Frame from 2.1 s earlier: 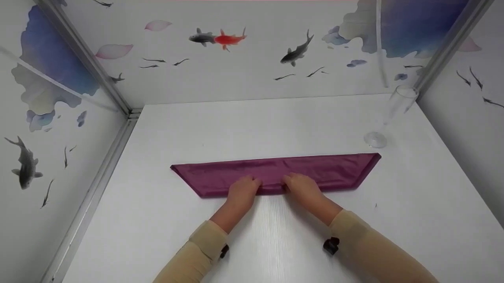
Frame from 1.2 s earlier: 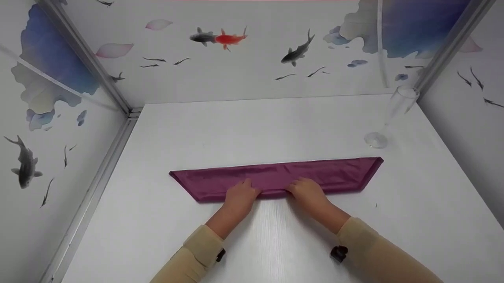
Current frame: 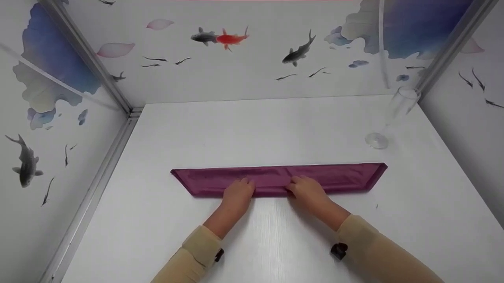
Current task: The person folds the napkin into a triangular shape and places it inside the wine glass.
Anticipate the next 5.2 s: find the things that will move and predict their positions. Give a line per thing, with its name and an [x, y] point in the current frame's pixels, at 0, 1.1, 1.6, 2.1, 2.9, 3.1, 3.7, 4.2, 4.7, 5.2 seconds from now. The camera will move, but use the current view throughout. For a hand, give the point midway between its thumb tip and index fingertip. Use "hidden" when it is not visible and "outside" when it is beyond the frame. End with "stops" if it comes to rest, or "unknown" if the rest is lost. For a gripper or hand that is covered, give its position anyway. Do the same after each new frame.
left hand: [252, 190] [252, 184] [252, 190] [255, 195] [258, 188] [257, 188] [261, 197] [262, 191] [259, 186] [260, 182]
right hand: [294, 192] [297, 187] [296, 189] [305, 191] [306, 185] [305, 185] [307, 190] [305, 188] [304, 184] [303, 183]

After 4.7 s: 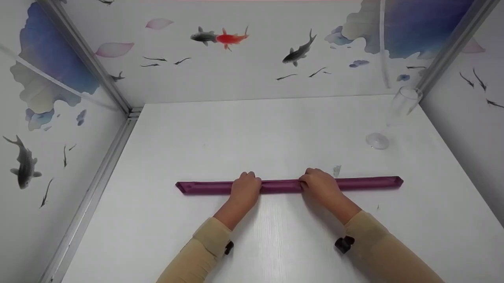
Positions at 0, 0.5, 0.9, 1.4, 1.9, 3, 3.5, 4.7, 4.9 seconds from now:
left hand: [260, 186] [260, 182] [263, 183] [287, 183] [289, 183] [289, 182] [284, 184] [277, 187] [275, 182]
right hand: [305, 184] [304, 184] [301, 185] [301, 183] [300, 183] [291, 184] [294, 183] [283, 187] [282, 183]

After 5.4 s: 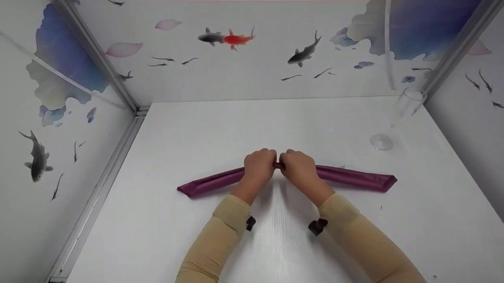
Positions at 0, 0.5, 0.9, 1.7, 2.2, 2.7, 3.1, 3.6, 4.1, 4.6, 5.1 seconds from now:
purple cloth napkin: [279, 166] [282, 146] [284, 131] [272, 140] [286, 133] [285, 133] [282, 136] [287, 136] [291, 136] [286, 134] [282, 130]
left hand: [278, 164] [282, 146] [282, 129] [285, 104] [282, 96] [286, 97] [280, 98] [282, 100] [285, 99] [279, 95] [273, 89]
right hand: [287, 167] [288, 147] [291, 132] [293, 105] [295, 99] [294, 97] [292, 101] [293, 100] [294, 101] [290, 111] [279, 122]

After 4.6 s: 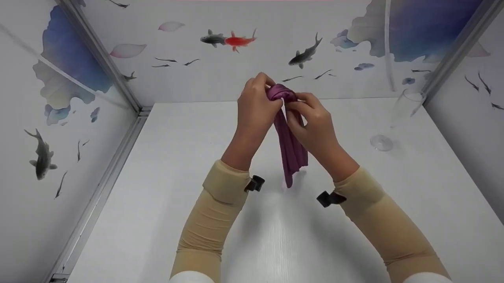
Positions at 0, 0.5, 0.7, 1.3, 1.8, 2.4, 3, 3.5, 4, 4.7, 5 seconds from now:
purple cloth napkin: [287, 134] [282, 129] [281, 129] [283, 126] [288, 132] [290, 138] [289, 140] [286, 142] [289, 144] [285, 142] [284, 143]
left hand: [280, 95] [274, 89] [273, 88] [269, 90] [278, 104] [288, 125] [284, 125] [282, 126] [289, 134] [289, 139] [287, 141]
right hand: [291, 110] [279, 121] [278, 122] [283, 124] [289, 125] [291, 127] [288, 128] [286, 130] [288, 128] [292, 129] [308, 126]

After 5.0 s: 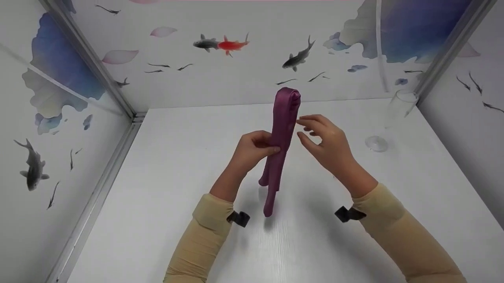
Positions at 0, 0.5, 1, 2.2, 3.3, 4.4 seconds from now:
purple cloth napkin: [278, 147] [271, 144] [266, 146] [262, 141] [257, 133] [250, 129]
clear wine glass: [395, 117] [395, 117] [395, 117] [390, 119] [346, 132] [293, 142]
left hand: [282, 145] [275, 141] [268, 140] [264, 136] [260, 130] [254, 126]
right hand: [301, 129] [347, 127] [385, 112] [399, 107] [356, 117] [299, 128]

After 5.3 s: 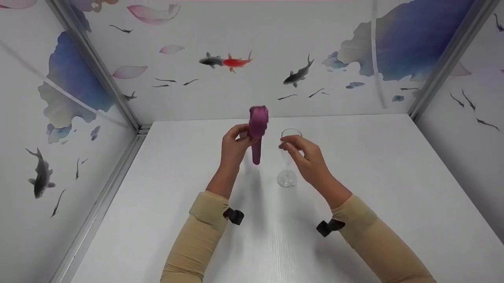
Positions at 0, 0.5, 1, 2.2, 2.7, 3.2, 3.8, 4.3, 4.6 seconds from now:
purple cloth napkin: [257, 130] [269, 139] [277, 125] [307, 100] [312, 97] [313, 105] [309, 114] [308, 111] [307, 107]
left hand: [259, 132] [268, 130] [275, 125] [280, 127] [296, 142] stops
right hand: [288, 143] [279, 145] [277, 150] [299, 125] [298, 118] [296, 123] [294, 132] [293, 128] [294, 122]

